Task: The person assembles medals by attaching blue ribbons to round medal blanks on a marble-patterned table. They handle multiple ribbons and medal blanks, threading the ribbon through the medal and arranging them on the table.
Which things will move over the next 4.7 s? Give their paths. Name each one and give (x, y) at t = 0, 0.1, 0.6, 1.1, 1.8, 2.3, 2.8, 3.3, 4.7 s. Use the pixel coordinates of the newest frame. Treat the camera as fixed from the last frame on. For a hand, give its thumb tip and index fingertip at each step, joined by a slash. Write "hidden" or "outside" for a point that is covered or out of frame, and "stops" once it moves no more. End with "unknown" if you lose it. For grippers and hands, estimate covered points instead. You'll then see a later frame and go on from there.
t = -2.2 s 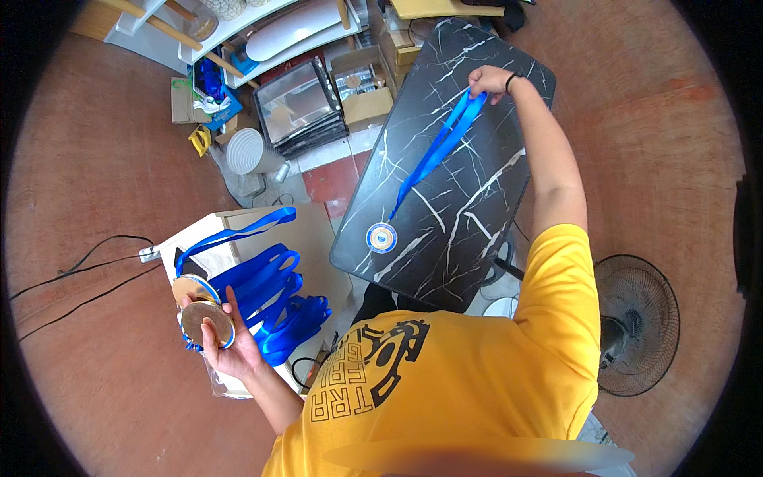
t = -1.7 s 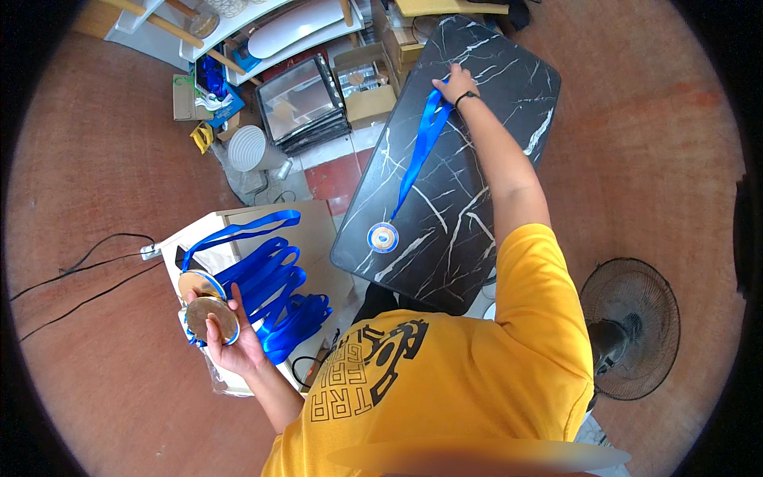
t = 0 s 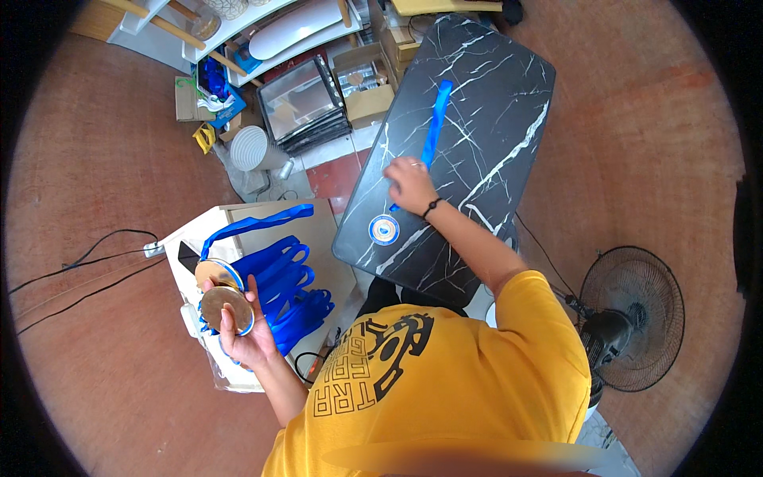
bunch of gold medals with blue ribbons: (229, 297) (230, 292) (235, 285) (234, 284) (237, 285) (239, 281) (241, 280) (241, 285) (248, 286)
left hand: (220, 312)/(205, 284) (220, 308)/(206, 281) (225, 300)/(212, 271) (226, 298)/(213, 270) (227, 299)/(216, 272) (229, 295)/(218, 267) (236, 297)/(225, 264) (236, 302)/(225, 271) (241, 305)/(231, 272)
right hand: (398, 181)/(396, 176) (425, 161)/(429, 157) (407, 153)/(415, 156) (424, 136)/(425, 132) (436, 109)/(433, 105) (402, 186)/(416, 187) (396, 196)/(394, 192) (403, 154)/(401, 152) (391, 201)/(392, 199)

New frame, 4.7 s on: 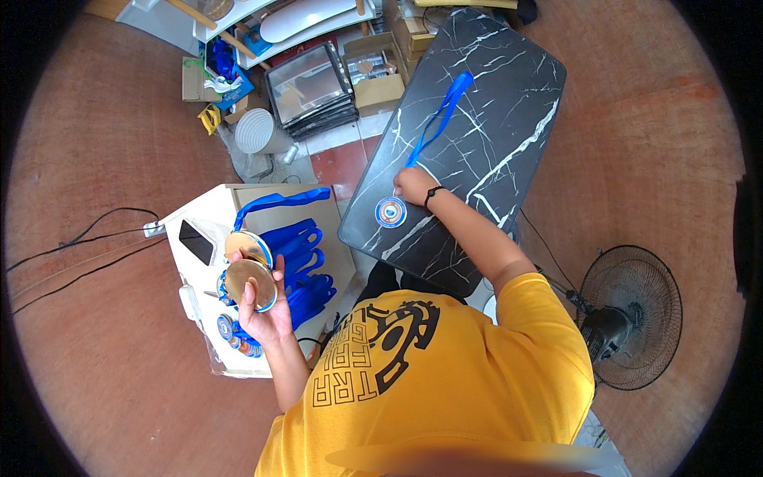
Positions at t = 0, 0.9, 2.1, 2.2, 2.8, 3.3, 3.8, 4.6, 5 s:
medal with blue ribbon: (390, 212) (402, 204) (391, 213) (390, 212) (394, 212) (392, 211) (392, 223) (454, 359) (549, 275)
bunch of gold medals with blue ribbons: (254, 268) (260, 265) (265, 268) (266, 267) (268, 267) (285, 259) (289, 249) (365, 262) (361, 241)
left hand: (247, 288)/(237, 254) (254, 281)/(245, 251) (261, 285)/(254, 253) (262, 284)/(254, 252) (264, 285)/(255, 252) (280, 276)/(275, 244) (282, 270)/(281, 230) (332, 291)/(377, 234) (336, 265)/(370, 213)
right hand: (399, 191)/(399, 189) (397, 207)/(395, 206) (412, 191)/(409, 184) (405, 200)/(403, 191) (424, 189)/(415, 177) (401, 207)/(414, 195) (395, 225)/(403, 214) (490, 308)/(474, 239) (573, 225)/(571, 161)

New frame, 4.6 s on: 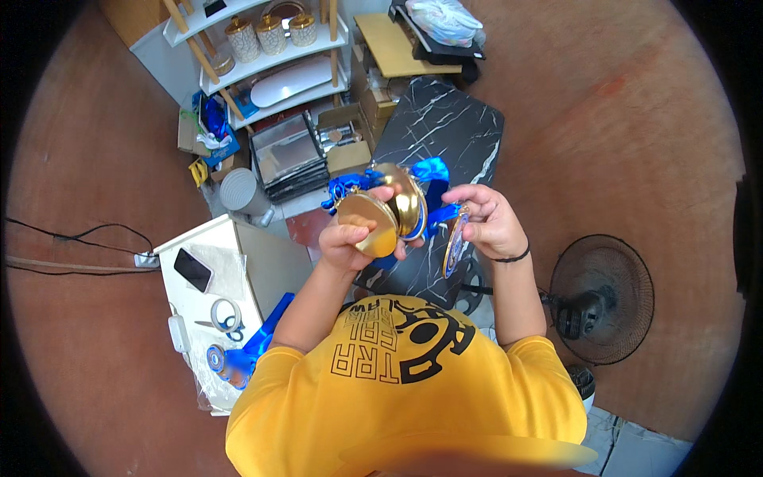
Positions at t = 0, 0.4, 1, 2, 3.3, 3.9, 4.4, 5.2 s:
medal with blue ribbon: (454, 244) (490, 178) (461, 131) (416, 130) stops
bunch of gold medals with blue ribbons: (381, 209) (367, 221) (345, 243) (273, 237) (327, 228) (378, 257) stops
left hand: (358, 236)/(389, 189) (350, 240)/(372, 203) (338, 259)/(347, 233) (263, 249)/(256, 224) (335, 245)/(333, 222) (395, 279)/(395, 273) (387, 263)/(388, 264) (399, 280)/(386, 292)
right hand: (467, 231)/(446, 193) (504, 173)/(496, 144) (468, 127)/(466, 126) (420, 131)/(424, 127) (395, 169)/(397, 168) (429, 210)/(429, 210) (398, 278)/(408, 268) (406, 273)/(410, 258)

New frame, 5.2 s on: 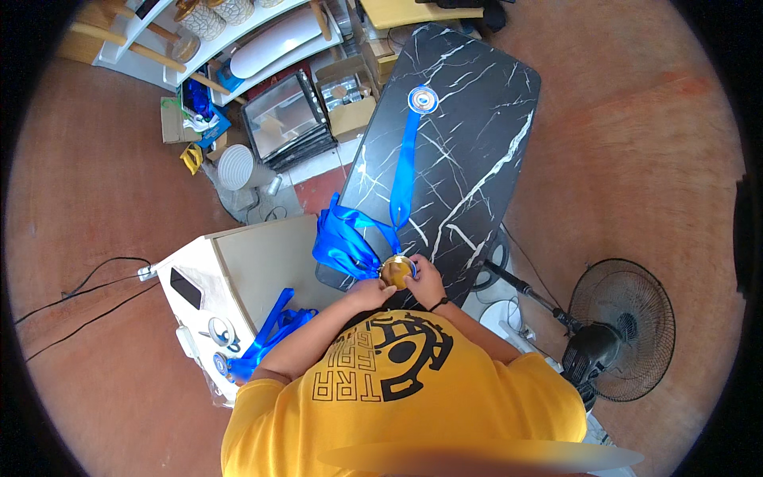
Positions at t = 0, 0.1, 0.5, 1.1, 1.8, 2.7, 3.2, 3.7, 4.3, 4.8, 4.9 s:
medal with blue ribbon: (422, 100) (422, 100) (422, 100) (423, 102) (433, 96) (423, 92) (418, 86) (416, 85) (419, 87) stops
left hand: (397, 288)/(383, 296) (394, 274)/(383, 279) (405, 195)/(398, 179) (413, 133)/(401, 113) (423, 117)/(424, 119) (403, 179)/(398, 180) (396, 189)/(387, 189) (397, 195)/(384, 169) (400, 207)/(397, 169) unknown
right hand: (407, 277)/(412, 259) (406, 277)/(412, 258) (424, 227)/(435, 207) (422, 108)/(438, 96) (440, 97)/(441, 89) (430, 95)/(435, 90) (425, 93)/(434, 85) (421, 100)/(431, 82) (425, 101)/(430, 81) (425, 105)/(437, 87) (424, 108)/(435, 90)

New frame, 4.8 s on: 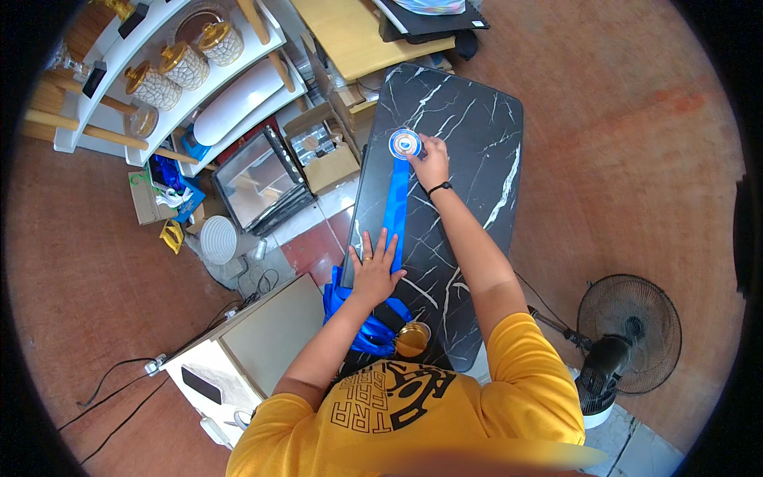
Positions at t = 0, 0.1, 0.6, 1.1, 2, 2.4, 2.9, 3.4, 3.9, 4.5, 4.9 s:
medal with blue ribbon: hidden hidden hidden (409, 338) (410, 343) (410, 340) (409, 340) (410, 341) (436, 322) (499, 369) (498, 413)
right hand: (409, 158)/(419, 135) (408, 161)/(417, 139) (420, 178)/(428, 159) (411, 354)/(414, 327) (411, 346)/(411, 335) (411, 346)/(415, 334) (412, 346)/(416, 336) (412, 350)/(414, 343) (454, 312)/(450, 305) (511, 380)/(519, 352) (495, 418)/(509, 420)

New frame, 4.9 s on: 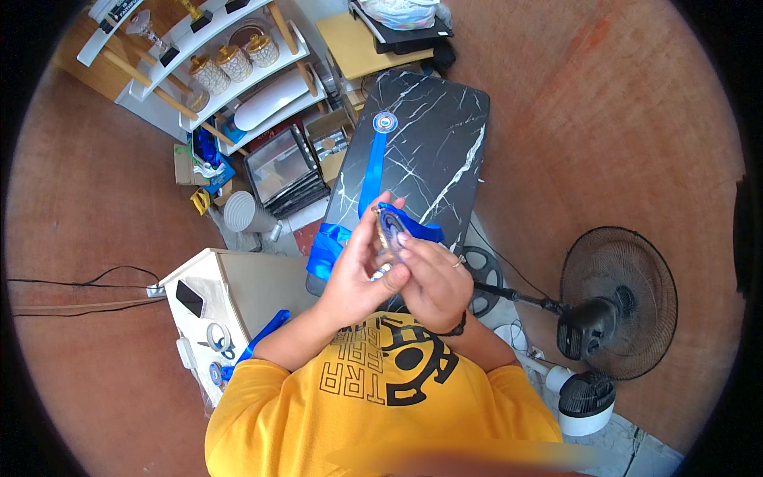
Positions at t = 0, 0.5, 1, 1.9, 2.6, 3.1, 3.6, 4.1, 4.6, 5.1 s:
medal with blue ribbon: (389, 236) (390, 263) (385, 269) (400, 242) (440, 192) (425, 130) (409, 130) stops
left hand: (403, 262)/(386, 198) (370, 228)/(390, 235) (374, 229)/(387, 245) (379, 212)/(393, 224) (417, 223)/(427, 211) (394, 242)/(397, 245) (389, 234)/(391, 238) (381, 229)/(374, 227) (374, 235)/(366, 208) (388, 249)/(386, 241)
right hand: (400, 267)/(402, 250) (422, 238)/(434, 207) (415, 257)/(401, 223) (444, 212)/(445, 197) (451, 199)/(463, 177) (431, 131)/(439, 125) (415, 132)/(421, 128) (412, 133)/(422, 128) (406, 135)/(417, 126) (406, 135)/(416, 125)

